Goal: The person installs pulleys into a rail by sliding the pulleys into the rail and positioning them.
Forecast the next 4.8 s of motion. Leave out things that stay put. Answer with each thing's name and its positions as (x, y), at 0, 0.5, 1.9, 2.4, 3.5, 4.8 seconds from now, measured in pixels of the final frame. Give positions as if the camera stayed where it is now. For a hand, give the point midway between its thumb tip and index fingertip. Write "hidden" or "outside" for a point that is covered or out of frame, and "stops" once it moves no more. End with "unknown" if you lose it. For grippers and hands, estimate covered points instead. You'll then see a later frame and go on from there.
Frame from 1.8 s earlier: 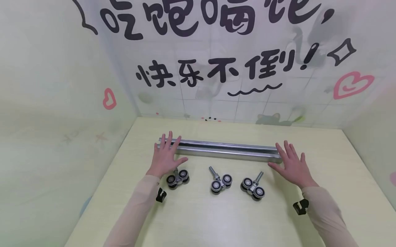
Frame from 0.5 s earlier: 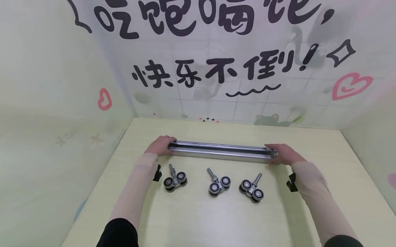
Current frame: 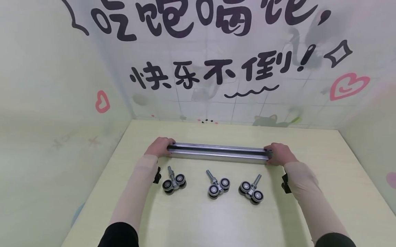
left hand: (168, 149) (168, 150) (162, 151) (167, 165) (168, 169) (170, 162)

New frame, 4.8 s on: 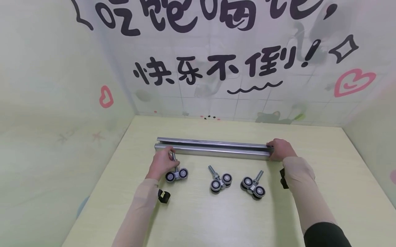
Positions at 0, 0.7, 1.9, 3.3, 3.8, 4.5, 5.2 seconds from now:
metal pulley with black wheels and bolt: (176, 174) (177, 171) (182, 171) (180, 171) (180, 171) (180, 171) (163, 165)
left hand: (172, 158) (172, 155) (174, 163) (172, 162) (172, 163) (171, 161) (152, 155)

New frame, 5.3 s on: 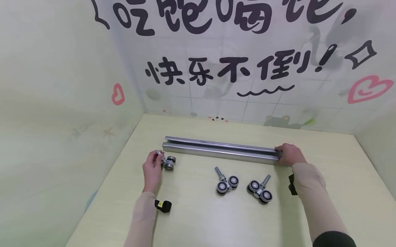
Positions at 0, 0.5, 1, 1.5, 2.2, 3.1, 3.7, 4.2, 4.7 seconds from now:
metal pulley with black wheels and bolt: (168, 163) (159, 159) (155, 153) (154, 151) (156, 148) (159, 144) (160, 142) stops
left hand: (157, 153) (148, 148) (144, 144) (142, 141) (144, 138) (148, 134) (150, 133) stops

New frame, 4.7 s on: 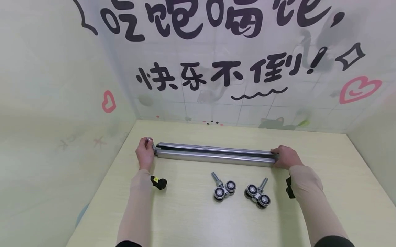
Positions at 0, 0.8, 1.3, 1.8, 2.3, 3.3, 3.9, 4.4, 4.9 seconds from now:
metal pulley with black wheels and bolt: (155, 148) (158, 148) (161, 147) (165, 147) stops
left hand: (146, 140) (151, 142) (155, 140) (159, 140) (163, 141) (163, 151) stops

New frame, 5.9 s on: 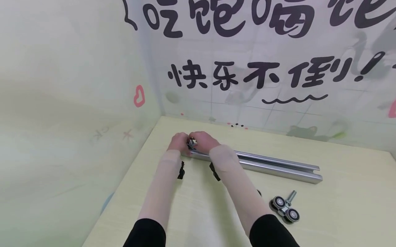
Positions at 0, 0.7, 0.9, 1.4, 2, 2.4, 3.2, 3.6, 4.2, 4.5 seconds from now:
metal pulley with black wheels and bolt: (192, 144) (190, 145) (189, 145) (190, 145) (192, 146) (193, 145) (201, 147) (205, 147) (209, 148) (210, 148)
right hand: (186, 143) (184, 143) (185, 143) (186, 143) (188, 143) (190, 143) (196, 145) (200, 146) (203, 147) (205, 147)

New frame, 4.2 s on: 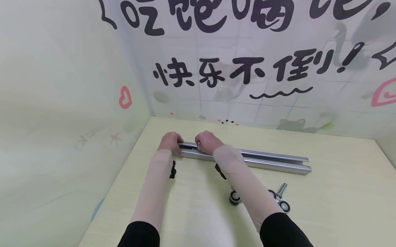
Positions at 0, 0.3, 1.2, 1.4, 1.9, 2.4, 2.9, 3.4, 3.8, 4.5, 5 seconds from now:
metal pulley with black wheels and bolt: (199, 146) (200, 146) (206, 147) (208, 147) (214, 148) (220, 149) (225, 150) (232, 150) (237, 152) (245, 152) (251, 154)
right hand: (193, 145) (194, 145) (201, 146) (202, 146) (207, 147) (213, 148) (219, 148) (225, 149) (230, 150) (239, 151) (245, 152)

